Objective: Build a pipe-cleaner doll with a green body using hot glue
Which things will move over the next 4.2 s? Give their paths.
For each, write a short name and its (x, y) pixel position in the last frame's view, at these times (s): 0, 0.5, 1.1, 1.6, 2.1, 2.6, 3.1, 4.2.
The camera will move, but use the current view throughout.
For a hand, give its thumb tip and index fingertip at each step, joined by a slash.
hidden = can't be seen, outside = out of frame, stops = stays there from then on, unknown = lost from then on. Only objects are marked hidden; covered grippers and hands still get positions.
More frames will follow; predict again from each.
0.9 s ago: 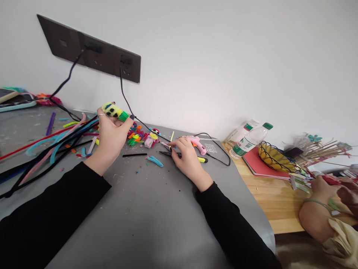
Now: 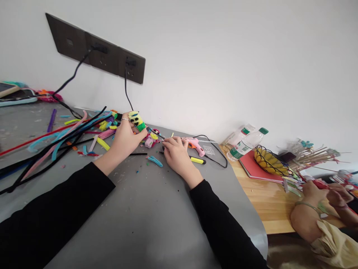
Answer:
yellow and green pipe-cleaner doll: (136, 121) (157, 138) (166, 148) (163, 143) (165, 147) (164, 144) (165, 145) (157, 140)
small pink pipe-cleaner piece: (170, 144) (172, 143) (175, 143) (180, 140) (177, 144) (178, 143) (176, 143) (182, 144)
left hand: (146, 129)/(138, 115) (163, 147)/(162, 136) (167, 160)/(171, 147) (169, 152)/(166, 142) (168, 154)/(168, 148) (168, 152)/(167, 139) (166, 153)/(166, 145) (164, 142)/(161, 137)
right hand: (166, 148)/(160, 147) (176, 138)/(178, 136) (175, 139)/(177, 140) (179, 137)/(182, 139) (174, 140)/(175, 144) (176, 141)/(176, 143) (173, 143)/(174, 139) (182, 143)/(179, 138)

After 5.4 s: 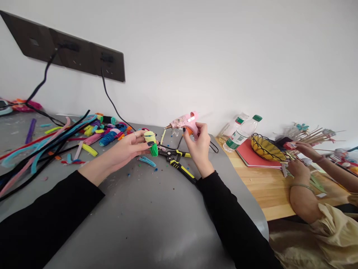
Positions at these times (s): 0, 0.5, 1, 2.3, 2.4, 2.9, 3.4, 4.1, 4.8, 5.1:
yellow and green pipe-cleaner doll: (152, 143) (155, 146) (155, 145) (154, 145) (154, 145) (155, 146) (154, 145) (154, 145) (146, 134) (142, 130)
pink hot glue gun: (186, 122) (180, 125) (179, 123) (180, 124) (180, 123) (180, 124) (180, 123) (182, 124) (185, 137) (190, 139)
left hand: (156, 143)/(154, 138) (159, 147)/(158, 140) (158, 146)/(157, 140) (158, 144)/(159, 141) (157, 145)/(159, 141) (157, 145)/(159, 142) (157, 145)/(158, 141) (156, 143)/(157, 139) (147, 129)/(149, 128) (143, 125)/(146, 124)
right hand: (185, 130)/(192, 126) (180, 133)/(187, 127) (180, 132)/(186, 126) (182, 130)/(187, 126) (182, 130)/(187, 126) (182, 130)/(187, 126) (183, 130)/(187, 126) (183, 131)/(188, 126) (184, 135)/(184, 133) (166, 146)/(163, 147)

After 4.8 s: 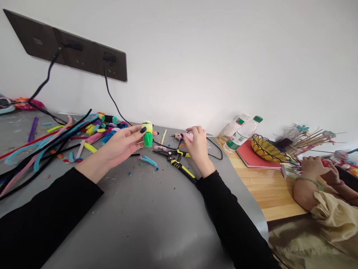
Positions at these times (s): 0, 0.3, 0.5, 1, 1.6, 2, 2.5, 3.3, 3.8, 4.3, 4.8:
yellow and green pipe-cleaner doll: (148, 134) (144, 130) (144, 131) (150, 137) (155, 142) (155, 144) (156, 146) stops
small pink pipe-cleaner piece: (163, 149) (163, 149) (163, 149) (169, 133) (163, 132) (161, 134) stops
left hand: (149, 129)/(151, 128) (145, 125)/(148, 124) (146, 126)/(149, 124) (151, 133)/(152, 132) (154, 139)/(158, 134) (154, 140)/(158, 135) (156, 142)/(161, 137) stops
right hand: (184, 135)/(185, 133) (167, 146)/(164, 147) (166, 147)/(165, 150) (170, 138)/(177, 139) (169, 136)/(171, 136) (169, 138)/(174, 135) (168, 138)/(175, 135) (169, 135)/(172, 134) (168, 137)/(171, 134) (168, 140)/(172, 135) (168, 140)/(172, 136)

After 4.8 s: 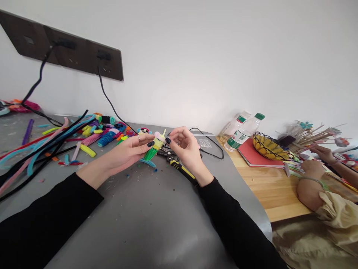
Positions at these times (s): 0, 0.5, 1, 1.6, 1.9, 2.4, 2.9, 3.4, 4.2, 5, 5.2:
yellow and green pipe-cleaner doll: (155, 147) (155, 147) (152, 141) (153, 139) (157, 137) (155, 137) (154, 137) (133, 116) (134, 120) (130, 120) (129, 121)
small pink pipe-cleaner piece: (157, 134) (157, 134) (154, 129) (151, 129) (155, 124) (152, 124) (150, 124) (120, 105) (121, 109) (117, 112) (115, 112)
left hand: (155, 144)/(158, 137) (154, 144)/(158, 136) (153, 140)/(153, 130) (157, 145)/(146, 126) (157, 138)/(149, 128) (160, 142)/(158, 139) (160, 142)/(154, 139) (140, 124)/(134, 121) (139, 129)/(130, 123) (136, 129)/(129, 124) (136, 128)/(128, 124)
right hand: (166, 141)/(171, 136) (166, 139)/(171, 135) (172, 133)/(175, 131) (150, 153)/(156, 148) (155, 145)/(157, 141) (155, 144)/(157, 142) (155, 144)/(158, 143) (163, 141)/(163, 140) (168, 133)/(173, 147) (168, 145)/(162, 141) (168, 146)/(162, 141)

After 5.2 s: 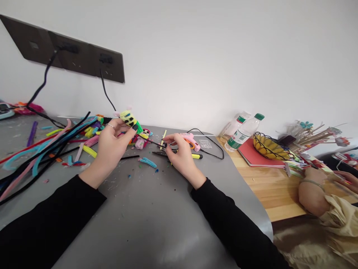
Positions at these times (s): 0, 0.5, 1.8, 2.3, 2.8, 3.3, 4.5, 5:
yellow and green pipe-cleaner doll: (131, 122) (131, 121) (148, 137) (156, 151) (157, 161) (157, 160) (152, 161) (152, 161)
small pink pipe-cleaner piece: (117, 114) (117, 115) (139, 127) (151, 140) hidden hidden hidden hidden
short pale yellow pipe-cleaner piece: (164, 137) (164, 137) (164, 137) (164, 137) (161, 140) (158, 132) (154, 144) (148, 141)
short light blue pipe-cleaner piece: (148, 161) (148, 161) (159, 159) stops
left hand: (137, 129)/(129, 125) (137, 129)/(131, 119) (151, 142)/(144, 134) (158, 155)/(156, 138) (157, 164)/(158, 150) (159, 161)/(156, 145) (151, 142)/(152, 146) (149, 140)/(150, 144)
right hand: (169, 146)/(163, 142) (151, 164)/(151, 160) (177, 141)/(170, 139) (176, 151)/(157, 149) (174, 145)/(160, 148) (172, 141)/(158, 135) (159, 144)/(155, 146) (161, 142)/(157, 144)

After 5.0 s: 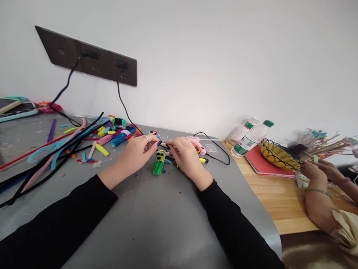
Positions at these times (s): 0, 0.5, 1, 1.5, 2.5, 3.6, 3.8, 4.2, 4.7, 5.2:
left hand: (158, 143)/(158, 146) (159, 146)/(159, 149) (161, 148)/(163, 152) (162, 145)/(161, 150) (160, 146)/(160, 151) (160, 148)/(160, 151) (160, 148)/(159, 151) (160, 149)/(160, 152) (160, 148)/(159, 152) (163, 144)/(163, 144)
right hand: (169, 145)/(164, 147) (169, 144)/(165, 148) (167, 147)/(168, 155) (169, 145)/(163, 146) (168, 145)/(163, 145) (166, 146)/(162, 149) (167, 145)/(160, 144) (167, 146)/(161, 147) (165, 147)/(159, 147) (168, 145)/(167, 146)

